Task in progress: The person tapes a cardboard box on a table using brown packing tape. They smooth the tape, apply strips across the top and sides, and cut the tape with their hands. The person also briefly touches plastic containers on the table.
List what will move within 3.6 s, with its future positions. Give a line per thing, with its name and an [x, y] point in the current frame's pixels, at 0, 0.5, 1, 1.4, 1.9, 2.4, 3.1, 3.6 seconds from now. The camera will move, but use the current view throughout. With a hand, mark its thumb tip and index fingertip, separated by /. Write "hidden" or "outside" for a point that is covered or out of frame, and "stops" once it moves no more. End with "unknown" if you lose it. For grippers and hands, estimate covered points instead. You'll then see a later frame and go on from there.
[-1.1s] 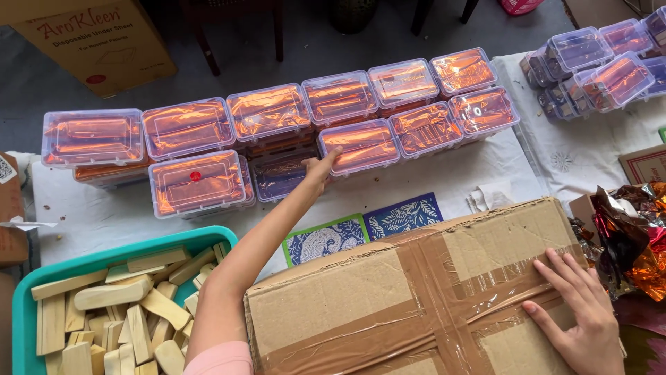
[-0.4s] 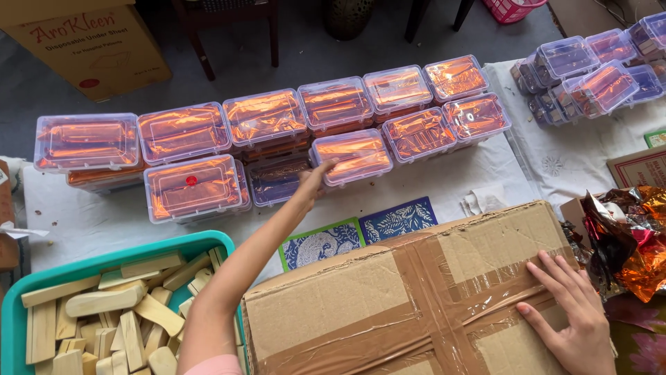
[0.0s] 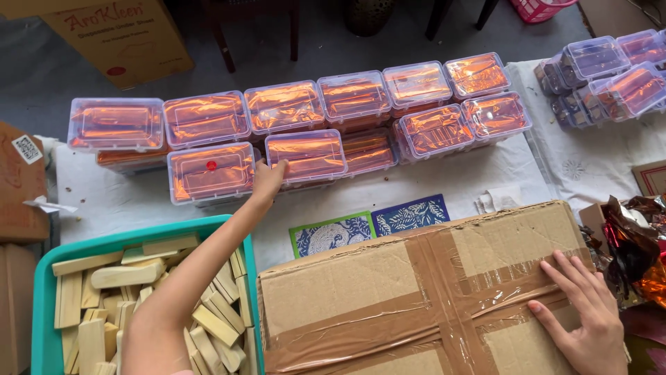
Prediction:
left hand: [285, 161]/[261, 159] [359, 186]/[358, 146] [342, 170]/[338, 161] [345, 198]/[356, 169] [347, 179]/[338, 171] [392, 154]/[372, 155] [412, 132]/[391, 145] [408, 132]/[386, 147]
right hand: [531, 304]/[547, 263] [532, 304]/[547, 262] [535, 302]/[552, 261] [534, 304]/[551, 263] [539, 308]/[558, 262] [542, 312]/[551, 265] [524, 302]/[512, 280] [517, 302]/[505, 282]

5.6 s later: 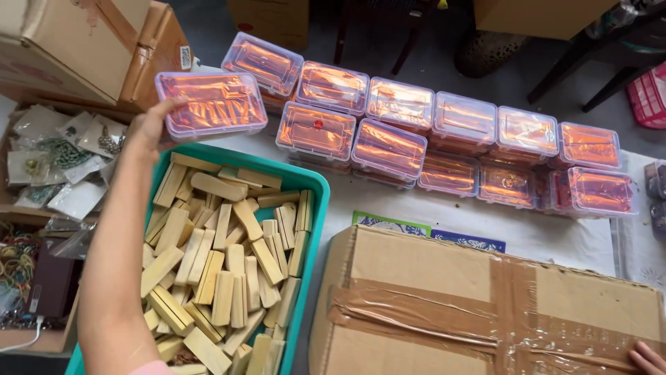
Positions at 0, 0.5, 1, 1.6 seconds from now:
clear plastic container with orange foil: [211, 103] [236, 135] [244, 140] [319, 147]
left hand: [182, 102]/[185, 109] [213, 127]/[213, 135] [225, 130]/[204, 119] [516, 167]/[497, 146]

